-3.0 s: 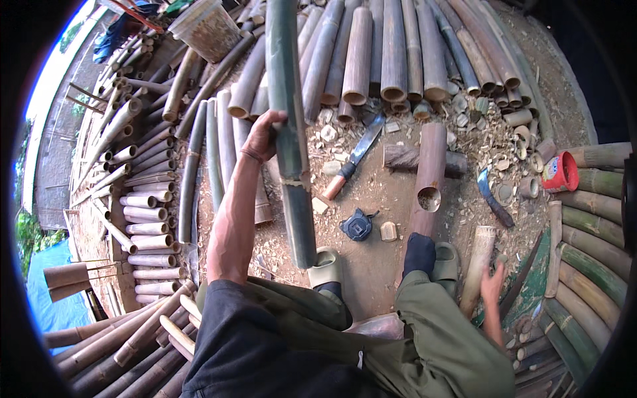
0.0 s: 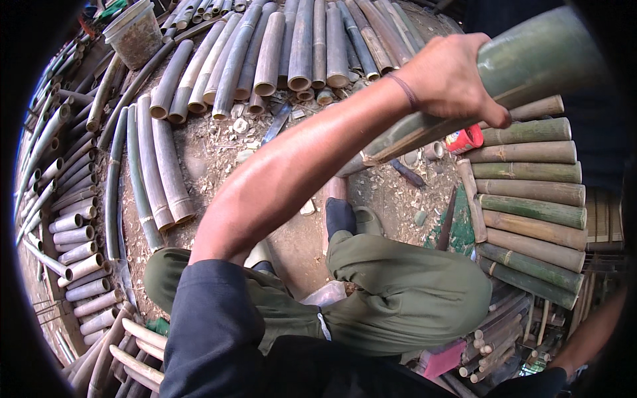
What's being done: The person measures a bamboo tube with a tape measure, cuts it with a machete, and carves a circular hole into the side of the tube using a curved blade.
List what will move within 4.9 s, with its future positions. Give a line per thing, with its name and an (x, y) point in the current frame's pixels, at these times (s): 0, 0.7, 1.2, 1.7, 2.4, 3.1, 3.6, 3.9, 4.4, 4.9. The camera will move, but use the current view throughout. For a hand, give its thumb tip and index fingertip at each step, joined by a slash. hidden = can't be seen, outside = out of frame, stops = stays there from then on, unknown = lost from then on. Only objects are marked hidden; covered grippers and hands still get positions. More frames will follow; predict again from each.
long green bamboo pole: (468, 95) (454, 85) (462, 88) (469, 105) (483, 73) (455, 73) (441, 67) (452, 50) (462, 86) (359, 125)
curved carving knife: (403, 171) (403, 171) (403, 171) (403, 171) (403, 171) (370, 190) (363, 188) (411, 172) (406, 205) (406, 205)
short pale bamboo piece: hidden hidden hidden (607, 249) (392, 224) stops
left hand: (501, 125)/(487, 71) (486, 120)/(464, 73) (488, 124)/(473, 70) (482, 135)/(472, 74) (517, 114)/(493, 59) (504, 108)/(487, 50) (493, 102)/(469, 42) (498, 102)/(469, 45) (425, 166)/(412, 77) (359, 158)/(360, 120)

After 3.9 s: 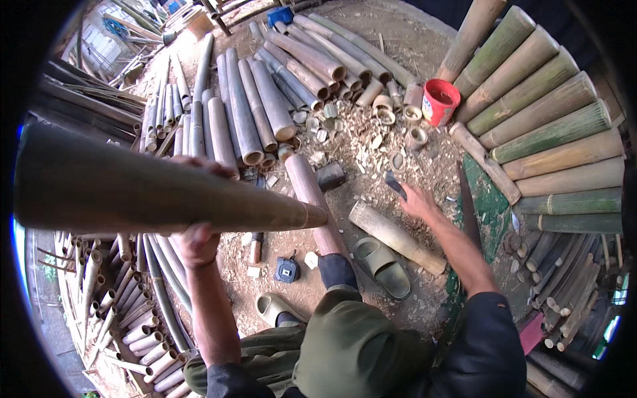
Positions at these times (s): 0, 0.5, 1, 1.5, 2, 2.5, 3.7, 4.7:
long green bamboo pole: (179, 194) (291, 150) (295, 223) (292, 233) (284, 219) (193, 178) (210, 238) (210, 238)
curved carving knife: (397, 186) (405, 223) (405, 223) (405, 223) (405, 223) (405, 223) (330, 181) (349, 188)
left hand: (212, 222)/(198, 151) (255, 275)/(220, 195) (273, 246)/(259, 214) (269, 249)/(255, 218) (265, 250)/(246, 219) (190, 201)/(184, 203) (325, 211)/(315, 208) (323, 210)/(316, 206)
right hand: (406, 200)/(405, 183) (257, 278)/(264, 190) (226, 266)/(223, 205) (229, 272)/(219, 213) (236, 253)/(225, 206) (352, 204)/(368, 181) (313, 176)/(317, 170) (340, 160)/(340, 168)

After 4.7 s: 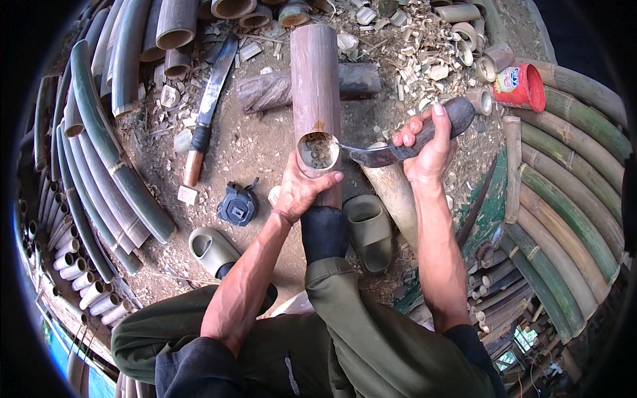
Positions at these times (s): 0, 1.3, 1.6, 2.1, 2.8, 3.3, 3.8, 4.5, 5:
brown bamboo tube with carved hole: (317, 124) (316, 131) (302, 131) (300, 136) (293, 141) (298, 139) (301, 140) (307, 163) (365, 303)
curved carving knife: (403, 147) (366, 204) (342, 210) (337, 217) (360, 169) (372, 137) (352, 109) (440, 157) (444, 158)
small pale bamboo chip: (275, 195) (275, 195) (275, 195) (275, 195) (275, 195) (275, 195) (275, 195) (275, 195) (357, 165)
left hand: (341, 175)/(316, 146) (339, 173)/(316, 155) (305, 191)/(305, 161) (301, 186)/(302, 167) (291, 185)/(300, 170) (304, 162)/(298, 177) (304, 184)/(301, 180) (260, 219)/(244, 193) (361, 313)/(334, 248)
right hand: (438, 105)/(425, 116) (346, 245)/(344, 241) (315, 271)/(309, 262) (305, 268)/(298, 261) (299, 214)/(302, 203) (313, 131)/(326, 125) (298, 85)/(302, 83) (436, 216)/(450, 189) (430, 302)/(443, 287)

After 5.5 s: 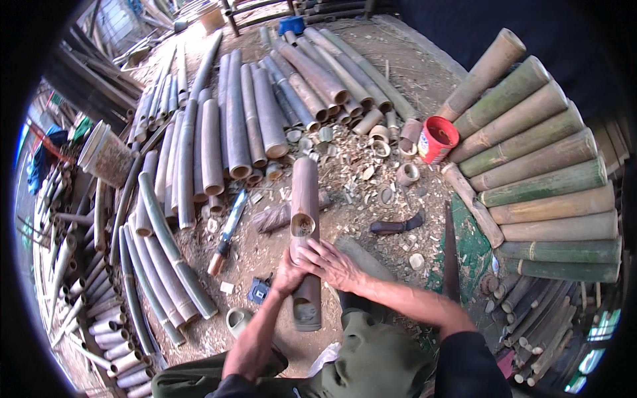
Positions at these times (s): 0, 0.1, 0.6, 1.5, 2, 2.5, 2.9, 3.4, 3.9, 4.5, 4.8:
brown bamboo tube with carved hole: (306, 239) (309, 228) (432, 100) (377, 227) (388, 215) stops
purple-gray bamboo tube: (152, 279) (152, 279) (152, 279) (152, 279) (145, 307) (144, 307) (156, 327) (164, 334) (143, 325) (121, 328) (121, 328)
reddish-brown bamboo tube: (168, 276) (168, 276) (168, 276) (168, 276) (168, 276) (162, 269) (184, 299) (189, 310) (178, 301) (168, 225) (251, 223)
left hand: (312, 261)/(300, 245) (289, 233)/(299, 219) (266, 256)/(273, 243) (168, 337)/(151, 329) (151, 354)/(145, 340) (138, 343)/(148, 337) (157, 373)/(170, 358) (174, 368)/(183, 360) (163, 350)/(156, 351) (70, 252)/(95, 236) (169, 243)/(183, 231)
right hand: (320, 267)/(299, 257) (310, 241)/(289, 230) (417, 102)/(441, 86) (345, 272)/(339, 242) (171, 320)/(158, 304) (162, 326)/(159, 300) (161, 328)/(165, 334) (169, 351)/(177, 347) (169, 364)/(173, 343) (146, 340)/(153, 274) (198, 315)/(208, 275)

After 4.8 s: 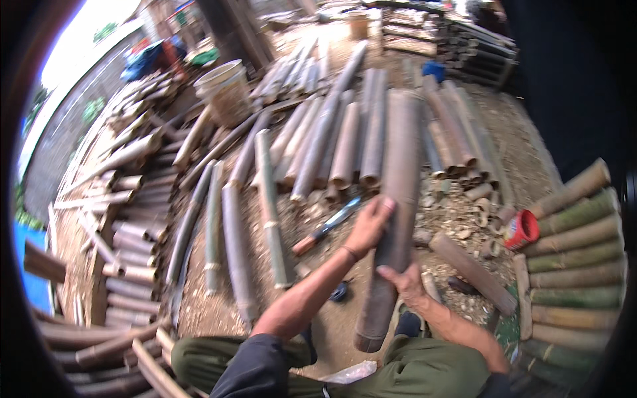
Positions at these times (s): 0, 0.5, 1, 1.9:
purple-gray bamboo tube: (238, 254) (251, 237) (366, 235) (391, 259)
reddish-brown bamboo tube: (394, 221) (406, 266) (414, 274) (414, 280)
left hand: (382, 201)/(380, 198) (255, 264)/(246, 264) (344, 277)/(349, 269) (373, 305)/(369, 287)
right hand: (384, 270)/(393, 243) (411, 269)/(393, 273) (419, 282)/(408, 283) (414, 286)/(405, 289)

